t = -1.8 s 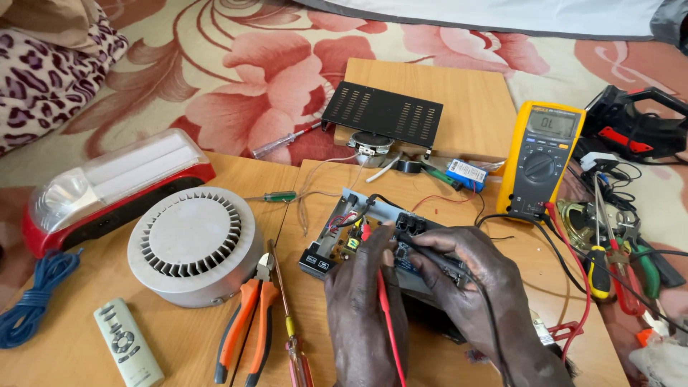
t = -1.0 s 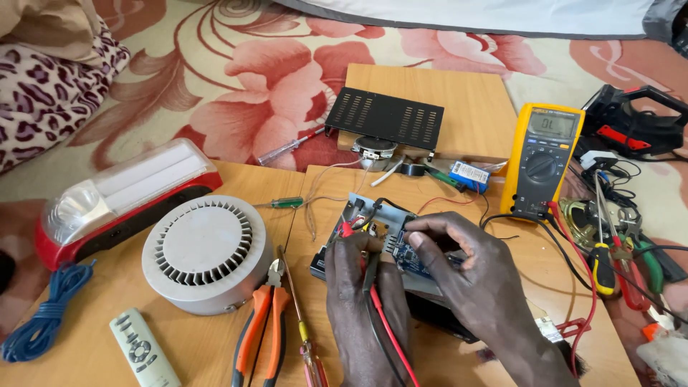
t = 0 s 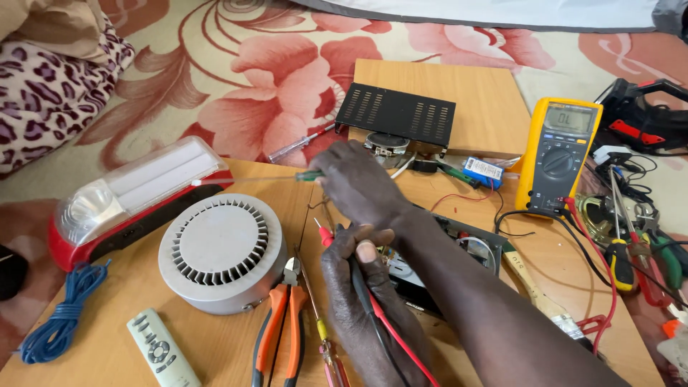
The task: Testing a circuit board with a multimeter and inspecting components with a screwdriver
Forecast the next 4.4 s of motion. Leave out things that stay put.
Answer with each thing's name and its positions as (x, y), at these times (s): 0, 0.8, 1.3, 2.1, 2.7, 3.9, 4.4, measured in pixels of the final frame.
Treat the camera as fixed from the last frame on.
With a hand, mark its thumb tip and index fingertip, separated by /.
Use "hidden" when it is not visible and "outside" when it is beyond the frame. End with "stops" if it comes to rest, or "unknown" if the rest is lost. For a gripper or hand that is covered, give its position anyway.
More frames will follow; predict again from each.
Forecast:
green-handled screwdriver: (284, 177) (514, 235) (573, 230) (535, 269) outside (589, 252) (587, 252)
open electronic device with circuit boards: (435, 263) (435, 263) (435, 263) (443, 263) (446, 250) (440, 244) (439, 243)
red multimeter probe: hidden (389, 247) (344, 237) (326, 250) (337, 249) stops
black multimeter probe: hidden (406, 267) (364, 251) (333, 251) (343, 249) stops
right hand: (321, 180)/(316, 175) (555, 238)/(539, 232) (619, 222)/(592, 222) (507, 262)/(510, 257) (675, 245)/(621, 236) (580, 252)/(609, 229) (577, 247)/(608, 224)

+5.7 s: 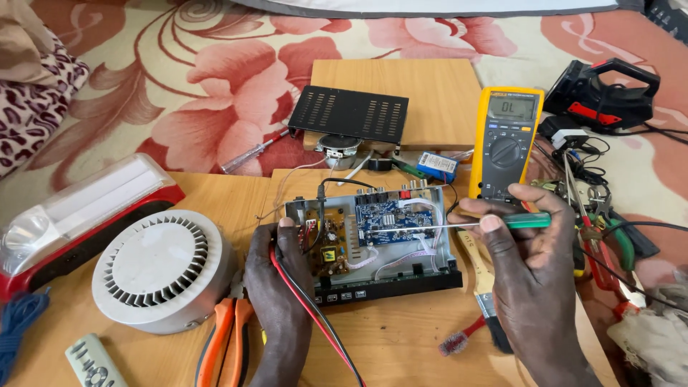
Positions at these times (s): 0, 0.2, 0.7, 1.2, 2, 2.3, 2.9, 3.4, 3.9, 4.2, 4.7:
green-handled screwdriver: (473, 225) (467, 222) (470, 225) (477, 216) (508, 213) (501, 224) (486, 228) (499, 228) (478, 232) stops
red multimeter probe: (273, 257) (272, 254) (274, 256) (278, 257) (278, 257) (279, 256) (270, 275) (271, 264) (272, 262) stops
black multimeter probe: (279, 254) (279, 251) (280, 254) (285, 256) (284, 256) (284, 253) (271, 265) (277, 267) (277, 268) (279, 268) (281, 263)
left hand: (282, 222)/(297, 242) (282, 222)/(296, 243) (282, 222)/(297, 243) (286, 224)/(301, 244) (286, 223)/(302, 242) (288, 223)/(303, 243) (274, 228)/(292, 254) (278, 229)/(290, 257) (278, 227)/(295, 254) (279, 226)/(297, 250) (281, 227)/(295, 257)
right hand: (490, 222)/(512, 196) (490, 217)/(507, 206) (490, 223)/(511, 208) (445, 225)/(451, 210) (510, 200)/(504, 183) (560, 200)/(536, 191) (511, 217)/(520, 205) (520, 212)/(547, 204) (486, 230)/(514, 207) (485, 230)/(515, 211) (480, 228)/(512, 222)

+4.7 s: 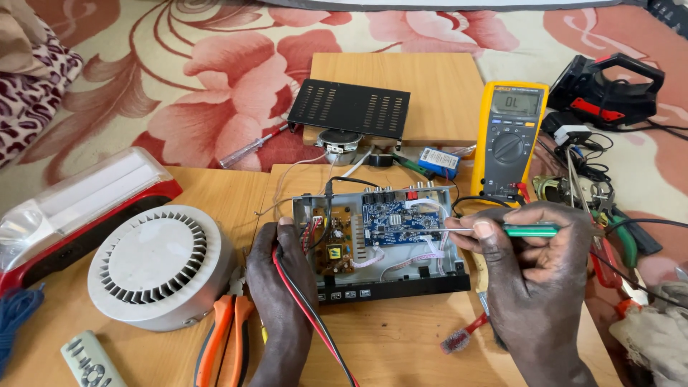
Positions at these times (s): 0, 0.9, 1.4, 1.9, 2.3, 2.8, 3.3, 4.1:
green-handled screwdriver: (484, 230) (485, 228) (485, 231) (483, 228) (484, 228) (482, 226) (489, 232) (506, 233)
right hand: (485, 225)/(519, 219) (487, 223)/(518, 215) (484, 235)/(508, 219) (498, 218)/(522, 208) (495, 219)/(524, 207) (495, 216)/(521, 205) (505, 218)/(534, 208) (532, 216)/(557, 202)

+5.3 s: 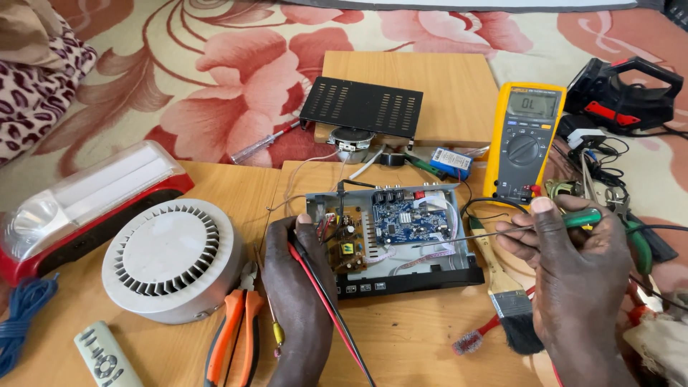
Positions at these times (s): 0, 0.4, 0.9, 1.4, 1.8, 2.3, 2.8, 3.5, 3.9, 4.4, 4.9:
green-handled screwdriver: (514, 230) (514, 231) (529, 228) (526, 229) (581, 223) (513, 266) (520, 271) (527, 269) (526, 294) (521, 314) (501, 247)
open electronic device with circuit boards: (392, 240) (392, 240) (393, 241) (392, 241) (394, 240) (393, 239) (400, 235) (399, 235) (380, 209) (387, 222) (387, 235)
red multimeter probe: (294, 250) (294, 250) (293, 250) (293, 250) (292, 249) (282, 248) (292, 244) (288, 261) (268, 257) (270, 254) (275, 248)
black multimeter probe: (299, 246) (299, 246) (299, 246) (298, 245) (298, 245) (289, 240) (298, 238) (285, 244) (265, 246) (268, 241) (279, 239)
left hand: (301, 219)/(308, 225) (302, 216)/(310, 229) (301, 216)/(310, 229) (302, 217)/(309, 228) (307, 217)/(310, 221) (305, 212)/(305, 205) (313, 213)/(315, 207) (304, 216)/(303, 208) (284, 215)/(283, 213) (282, 215)/(285, 214) (290, 218)/(293, 208)
right hand: (541, 199)/(558, 202) (545, 199)/(564, 203) (555, 197)/(571, 201) (552, 209)/(575, 195) (575, 196)/(575, 190) (481, 223)/(472, 216) (487, 221)/(483, 205) (501, 215)/(490, 200) (501, 217)/(484, 216) (493, 215)/(467, 234) (479, 236)/(464, 243)

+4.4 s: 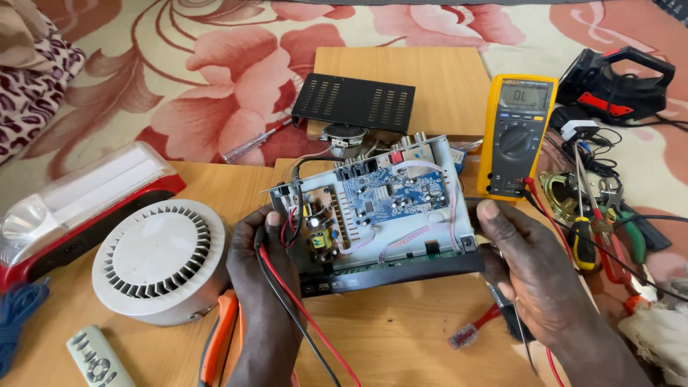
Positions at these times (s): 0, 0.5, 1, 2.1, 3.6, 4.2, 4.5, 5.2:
green-handled screwdriver: (514, 306) (493, 239) (477, 254) (453, 239) hidden hidden (485, 322) (485, 322)
open electronic device with circuit boards: (378, 217) (379, 230) (368, 241) (367, 243) (379, 259) stops
red multimeter probe: (262, 253) (266, 246) (262, 245) (271, 246) (340, 263) (363, 259) (380, 266) (385, 274)
black multimeter probe: (259, 240) (270, 237) (266, 237) (279, 239) (325, 258) (495, 218) (489, 198) (450, 197)
left hand: (273, 213)/(276, 212) (281, 215)/(284, 206) (278, 217)/(284, 210) (280, 226)/(285, 224) (373, 228)/(372, 200) (386, 252)/(385, 241) (408, 271)/(401, 256) (413, 279)/(399, 273)
right hand: (484, 208)/(459, 227) (472, 229)/(457, 237) (449, 246)/(448, 263) (453, 248)/(457, 233) (393, 260)/(395, 230) (454, 223)/(454, 209) (480, 196)/(462, 192) (439, 207)/(443, 201)

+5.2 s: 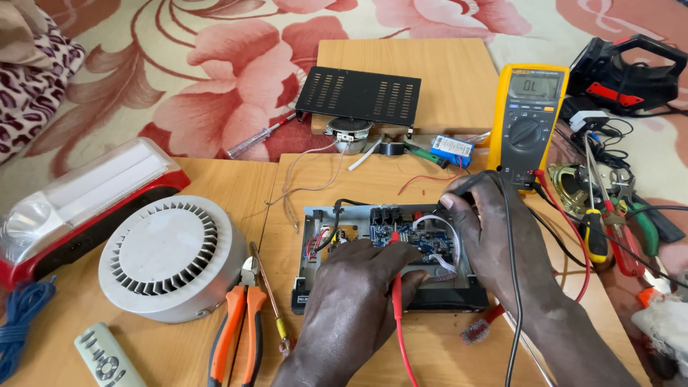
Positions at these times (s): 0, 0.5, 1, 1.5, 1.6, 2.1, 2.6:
red multimeter probe: (396, 269) (398, 268) (358, 249) (349, 245) (350, 244) (354, 248) (351, 263)
black multimeter probe: (460, 190) (450, 186) (465, 196) (445, 214) (449, 221) (441, 234) (440, 253)
left hand: (425, 273)/(410, 268) (428, 272)/(403, 273) (386, 232)/(386, 205) (369, 229)/(373, 225) (369, 233)/(368, 226) (375, 240)/(370, 238) (373, 252)/(371, 248)
right hand: (449, 200)/(452, 194) (437, 203)/(442, 197) (452, 209)/(457, 200) (418, 224)/(414, 217) (423, 228)/(419, 220) (420, 242)/(417, 234) (418, 254)/(417, 246)

